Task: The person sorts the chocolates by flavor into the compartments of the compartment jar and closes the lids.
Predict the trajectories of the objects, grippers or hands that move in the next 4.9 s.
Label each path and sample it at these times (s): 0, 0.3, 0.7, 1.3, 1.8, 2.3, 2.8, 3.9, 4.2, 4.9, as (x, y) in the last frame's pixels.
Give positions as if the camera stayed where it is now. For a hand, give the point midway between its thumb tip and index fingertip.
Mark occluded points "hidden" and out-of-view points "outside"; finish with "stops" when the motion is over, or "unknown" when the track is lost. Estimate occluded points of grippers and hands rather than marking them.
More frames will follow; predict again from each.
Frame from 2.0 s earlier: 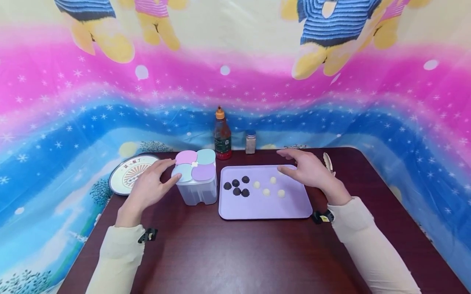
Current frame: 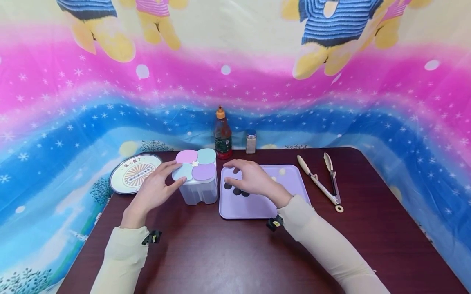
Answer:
right hand: (227, 173) (222, 174) (217, 174) (216, 174) stops

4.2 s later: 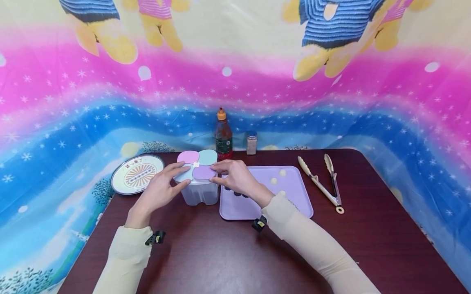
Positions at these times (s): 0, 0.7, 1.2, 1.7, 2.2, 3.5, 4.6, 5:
purple jar lid: (204, 172) (204, 171) (204, 168) (203, 163) (201, 160) stops
right hand: (212, 174) (214, 173) (226, 170) (241, 166) (254, 166) (294, 169) (321, 175) (328, 179)

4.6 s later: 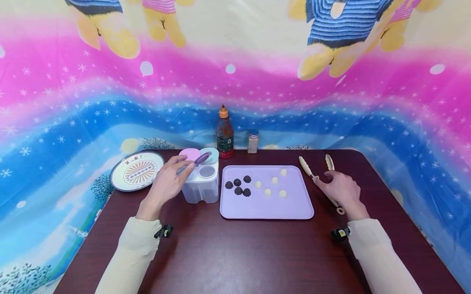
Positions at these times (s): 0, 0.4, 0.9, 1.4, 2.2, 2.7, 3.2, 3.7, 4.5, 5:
cream-tipped metal tongs: (325, 180) (325, 180) (326, 180) (325, 180) (327, 179) (329, 179) (329, 178) (323, 173) (304, 173) (292, 175)
right hand: (323, 176) (330, 179) (332, 188) (332, 191) (335, 184) (336, 183) (336, 182) (328, 175) (309, 175) (298, 178)

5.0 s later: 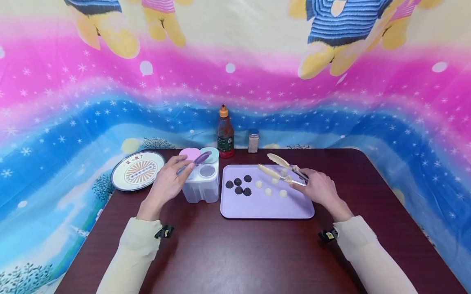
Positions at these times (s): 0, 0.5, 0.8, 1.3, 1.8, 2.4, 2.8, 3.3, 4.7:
cream-tipped metal tongs: (291, 175) (281, 176) (278, 178) (273, 181) (269, 182) (270, 182) (270, 180) (264, 175) (237, 175)
dark chocolate: (247, 178) (247, 178) (247, 178) (247, 178) (248, 177) (248, 176) (247, 172) (239, 165) (210, 165)
right hand: (298, 177) (290, 181) (286, 182) (280, 184) (278, 186) (279, 185) (279, 184) (275, 180) (248, 180)

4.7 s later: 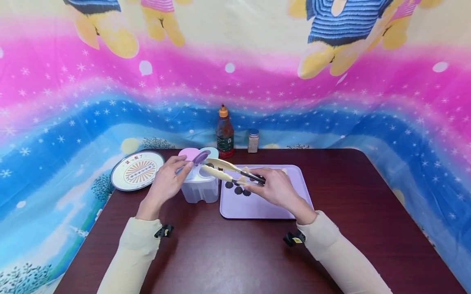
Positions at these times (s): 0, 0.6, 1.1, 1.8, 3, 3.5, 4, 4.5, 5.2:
cream-tipped metal tongs: (236, 175) (236, 175) (249, 171) (255, 175) (259, 182) (260, 183) (260, 183) (258, 180) (252, 174)
dark chocolate: (237, 183) (237, 183) (237, 183) (237, 183) (237, 183) (239, 178) (239, 177) (235, 171) (224, 163)
right hand: (248, 180) (248, 180) (258, 175) (265, 178) (269, 185) (270, 186) (269, 186) (268, 182) (263, 176)

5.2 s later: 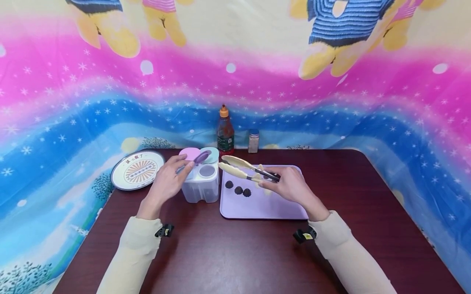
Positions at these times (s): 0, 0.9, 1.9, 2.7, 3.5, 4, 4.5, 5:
cream-tipped metal tongs: (252, 174) (239, 175) (251, 172) (253, 181) (251, 187) (251, 187) (255, 181) (254, 175)
dark chocolate: (225, 163) (211, 165) hidden hidden hidden hidden hidden hidden
dark chocolate: (229, 185) (229, 185) (229, 185) (229, 185) (230, 183) (230, 182) (231, 174) (229, 165)
right hand: (263, 177) (251, 178) (260, 175) (263, 185) (260, 190) (261, 190) (264, 185) (264, 180)

